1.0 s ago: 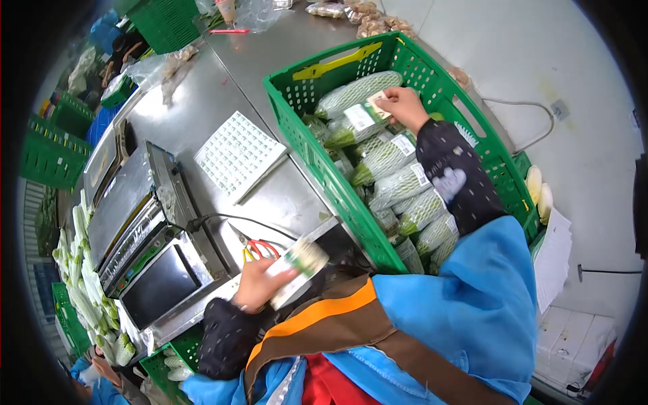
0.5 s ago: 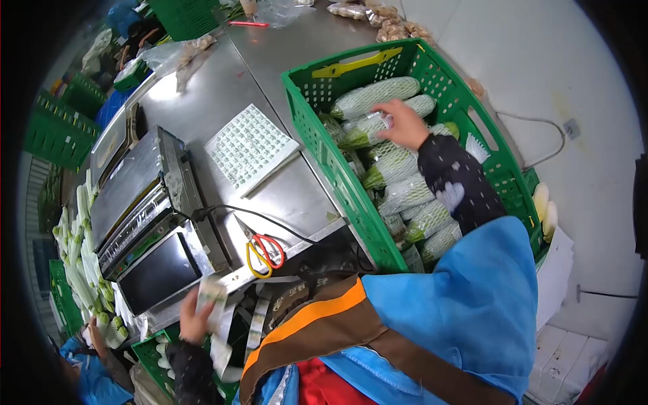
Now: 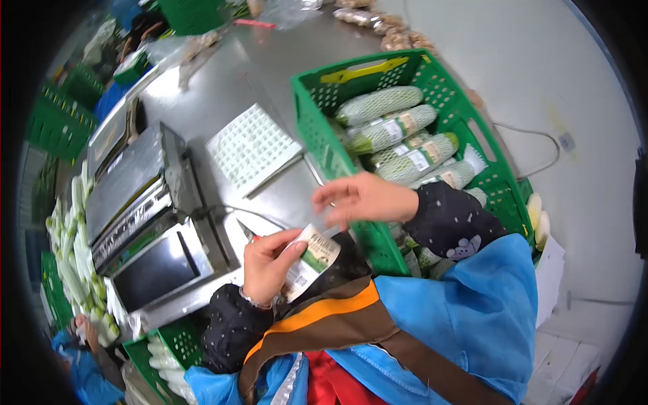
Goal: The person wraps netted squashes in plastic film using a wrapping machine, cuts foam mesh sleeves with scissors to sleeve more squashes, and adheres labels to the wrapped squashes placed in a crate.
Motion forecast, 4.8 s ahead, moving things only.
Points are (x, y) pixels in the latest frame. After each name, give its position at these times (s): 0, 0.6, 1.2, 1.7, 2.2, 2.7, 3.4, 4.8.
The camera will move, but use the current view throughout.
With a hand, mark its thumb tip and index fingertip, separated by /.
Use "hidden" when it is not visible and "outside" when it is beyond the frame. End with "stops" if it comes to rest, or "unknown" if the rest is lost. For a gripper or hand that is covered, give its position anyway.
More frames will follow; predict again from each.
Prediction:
strip of label backing paper: (301, 273) (284, 281) (250, 350) outside outside outside outside outside
green and white label: (312, 259) (379, 97) hidden hidden hidden hidden hidden hidden
green and white label: hidden (286, 278) (245, 348) (192, 399) (164, 377) (164, 373) hidden (165, 375)
green and white label: hidden hidden hidden hidden hidden outside (175, 389) (176, 390)
left hand: (305, 244)/(307, 236) (280, 287)/(278, 285) (239, 342)/(233, 329) outside/(223, 404) outside outside outside outside
right hand: (331, 222)/(320, 211) (381, 92)/(389, 86) (256, 165)/(243, 160) (177, 387)/(179, 385) (162, 375)/(158, 374) (161, 369)/(159, 374) (174, 388)/(170, 387) outside

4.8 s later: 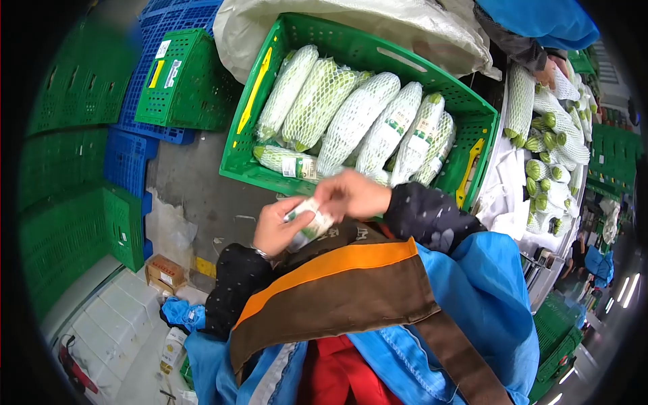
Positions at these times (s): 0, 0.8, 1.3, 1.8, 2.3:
strip of label backing paper: (304, 228) (286, 234) (253, 263) (266, 235) (253, 243)
green and white label: (309, 218) (356, 115) stops
green and white label: hidden (291, 218) (316, 104) (322, 95) (322, 95)
green and white label: hidden hidden (246, 267) (269, 221) (282, 93)
left hand: (310, 214)/(308, 205) (292, 218)/(292, 212) (254, 275)/(251, 274) (266, 232)/(264, 229) (231, 290)/(227, 290)
right hand: (322, 207)/(321, 205) (308, 202)/(304, 189) (318, 103)/(313, 83) (276, 208)/(277, 209) (271, 105)/(276, 87)

